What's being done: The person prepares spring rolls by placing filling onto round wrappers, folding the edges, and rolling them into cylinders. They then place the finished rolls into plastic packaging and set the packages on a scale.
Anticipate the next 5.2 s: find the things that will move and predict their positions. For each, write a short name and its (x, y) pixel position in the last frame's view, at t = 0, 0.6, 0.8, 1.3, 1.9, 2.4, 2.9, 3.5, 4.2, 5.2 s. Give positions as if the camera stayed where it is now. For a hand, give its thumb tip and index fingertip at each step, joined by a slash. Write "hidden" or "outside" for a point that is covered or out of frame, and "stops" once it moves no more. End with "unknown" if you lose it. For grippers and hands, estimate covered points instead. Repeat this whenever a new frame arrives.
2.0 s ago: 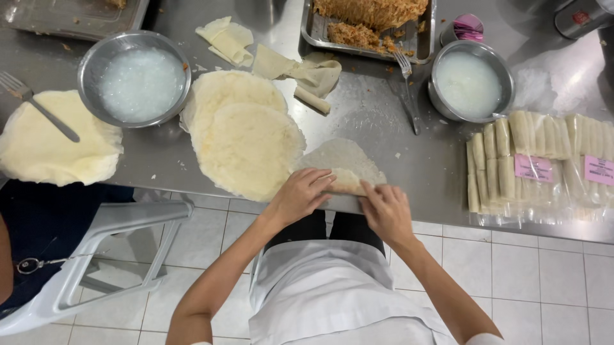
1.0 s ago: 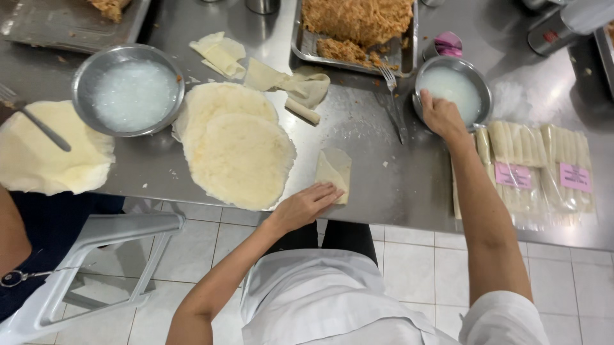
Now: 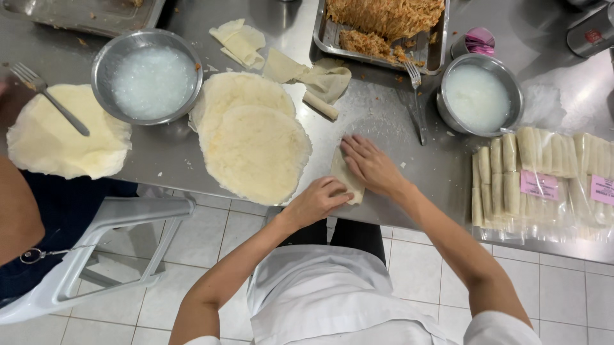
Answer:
spring roll in a thin wrapper: (347, 178) (347, 168) (349, 166) (348, 162) (349, 153) (350, 107) stops
thin stack of round wrappers: (258, 154) (258, 154) (258, 154) (258, 154) (258, 154) (257, 152) (355, 178) (359, 175) (363, 184) (354, 179)
left hand: (346, 203)/(350, 197) (342, 183)/(338, 176) (345, 178)/(345, 172) (346, 163)/(344, 157) (344, 155)/(344, 148) (295, 171)/(291, 165) (351, 250)/(353, 252) (309, 191)/(315, 183) (329, 189)/(329, 184) (317, 184)/(313, 181)
right hand: (345, 159)/(339, 142) (353, 186)/(350, 180) (352, 180)/(349, 172) (358, 164)/(355, 158) (357, 152)/(354, 148) (351, 114)/(355, 99) (357, 173)/(356, 166) (344, 226)/(349, 223) (335, 192)/(333, 194) (368, 169)/(371, 176)

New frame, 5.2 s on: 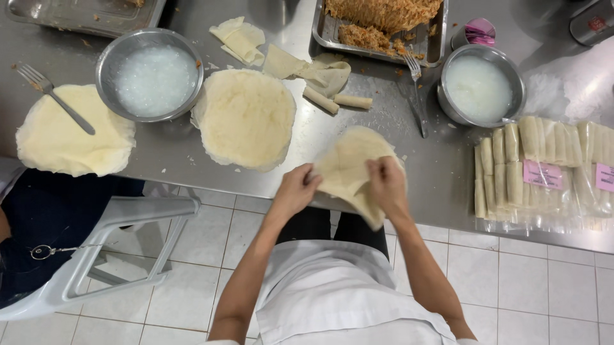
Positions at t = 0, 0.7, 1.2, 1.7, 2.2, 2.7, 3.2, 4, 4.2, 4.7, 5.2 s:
thin stack of round wrappers: (357, 172) (349, 168) (246, 148) stops
thin spring roll wrapper: hidden hidden (359, 208) (346, 175) (345, 169) (346, 166) (347, 170) (345, 169) (345, 169) (346, 172) (348, 161)
metal fork: (418, 93) (418, 93) (418, 93) (418, 93) (431, 42) (420, 52) (402, 139) (378, 193) (383, 182) (414, 86) (403, 106)
left hand: (319, 178)/(316, 174) (309, 151)/(316, 143) (360, 206)/(348, 153) (338, 154)/(337, 135) (335, 183)/(330, 180) (335, 178)/(330, 179) (331, 183)/(328, 174) (344, 213)/(330, 163) (343, 214)/(330, 164) (326, 218)/(331, 166) (351, 186)/(357, 161)
right hand: (370, 162)/(374, 168) (394, 146)/(392, 156) (369, 180)/(362, 180) (403, 133)/(410, 123) (444, 55)/(430, 43) (436, 54)/(416, 52) (410, 148)/(403, 143) (381, 196)/(374, 189) (389, 191)/(381, 181) (416, 118)/(415, 84) (355, 181)/(351, 167)

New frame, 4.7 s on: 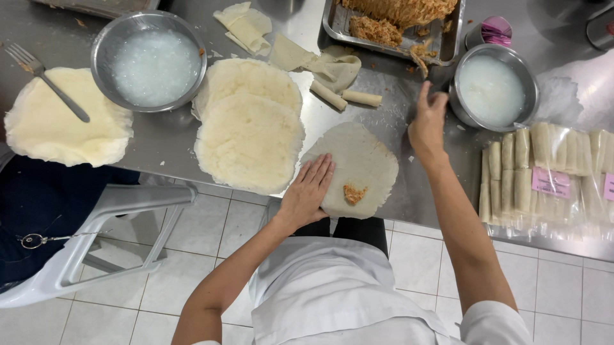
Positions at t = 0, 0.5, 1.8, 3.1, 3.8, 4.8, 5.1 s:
thin spring roll wrapper: (350, 170) (353, 159) (355, 163) (354, 165) (353, 163) (355, 143) (359, 141)
metal fork: (425, 84) (411, 105) stops
left hand: (327, 216)/(335, 163) (356, 185)/(363, 159) (353, 199)/(361, 174) (350, 198)/(361, 184) (342, 172)/(340, 166) (350, 148)/(350, 143) (352, 148)/(359, 133)
right hand: (425, 117)/(426, 82) (360, 180)/(356, 165) (436, 122)/(442, 112) (350, 146)/(342, 126) (365, 178)/(363, 170) (368, 151)/(360, 142) (365, 147)/(360, 134)

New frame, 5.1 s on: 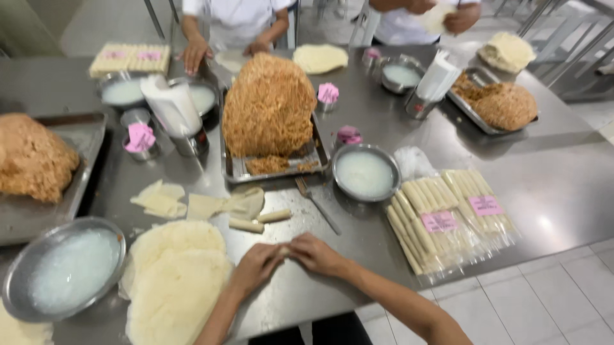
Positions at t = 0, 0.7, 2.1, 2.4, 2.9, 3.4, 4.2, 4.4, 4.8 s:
thin stack of round wrappers: (179, 299) (179, 299) (302, 292) (304, 290) (310, 287) (313, 284) (297, 297) (295, 302) (229, 277)
thin spring roll wrapper: (285, 251) (285, 267) (268, 223) stops
left hand: (282, 260)/(283, 244) (281, 273)/(276, 262) outside (275, 333)/(284, 325) (274, 320)/(278, 314) (272, 320)/(265, 313) (273, 312)/(275, 292) (269, 283)/(272, 279) (179, 273)/(183, 273)
right hand: (289, 255)/(281, 246) (292, 268)/(285, 258) (325, 275)/(321, 269) (285, 315)/(277, 313) (282, 307)/(279, 314) (294, 296)/(290, 302) (300, 289)/(299, 276) (282, 272)/(303, 271) (387, 224)/(373, 224)

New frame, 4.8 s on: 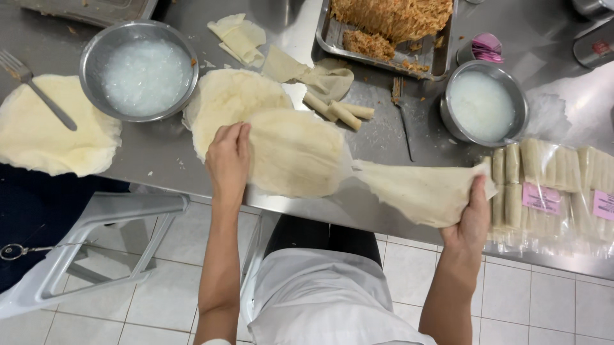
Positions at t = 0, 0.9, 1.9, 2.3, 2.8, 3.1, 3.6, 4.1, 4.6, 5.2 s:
thin stack of round wrappers: (291, 153) (249, 131) stops
thin spring roll wrapper: (430, 192) (352, 185) (350, 183) (350, 183) (350, 183) (354, 183) (350, 183) (349, 186) (352, 176) (349, 185)
metal fork: (402, 119) (402, 119) (438, 66) (432, 61) (389, 199) (394, 210) (387, 201) (435, 95) (397, 116) (397, 116)
left hand: (244, 127)/(246, 128) (348, 158)/(345, 136) (285, 168)/(283, 161) (284, 165)/(283, 162) (321, 191)/(295, 150) (347, 224)/(337, 176) (346, 227)/(338, 177) (322, 227)/(336, 180) (348, 185)/(343, 165) (345, 210)/(358, 206)
right hand: (484, 175)/(463, 167) (411, 151)/(412, 147) (451, 77)/(436, 64) (442, 65)/(425, 64) (400, 212)/(387, 198) (402, 220)/(389, 211) (396, 209)/(385, 204) (426, 141)/(437, 101) (379, 187)/(370, 175) (390, 211)/(383, 198)

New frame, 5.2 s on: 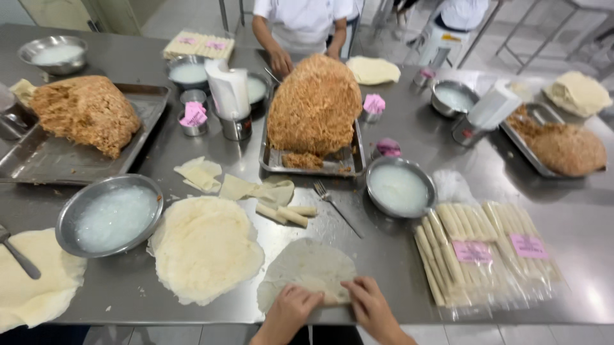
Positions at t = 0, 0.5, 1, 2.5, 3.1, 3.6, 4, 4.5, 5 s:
thin spring roll wrapper: (309, 278) (311, 276) (298, 271) (315, 271) (313, 267) (313, 261) (314, 255) (309, 249) (308, 255)
left hand: (310, 304)/(320, 296) (321, 297)/(325, 289) (269, 302)/(273, 296) (315, 299)/(319, 291) (306, 293)/(305, 283) (305, 268)/(310, 259) (305, 257)/(307, 253) (307, 256)/(307, 247) (285, 261)/(284, 248)
right hand: (353, 296)/(344, 284) (353, 298)/(349, 275) (326, 304)/(321, 289) (325, 260)/(319, 248) (331, 288)/(323, 282) (327, 265)/(321, 259) (326, 256)/(320, 250) (318, 252)/(313, 247) (313, 260)/(307, 252)

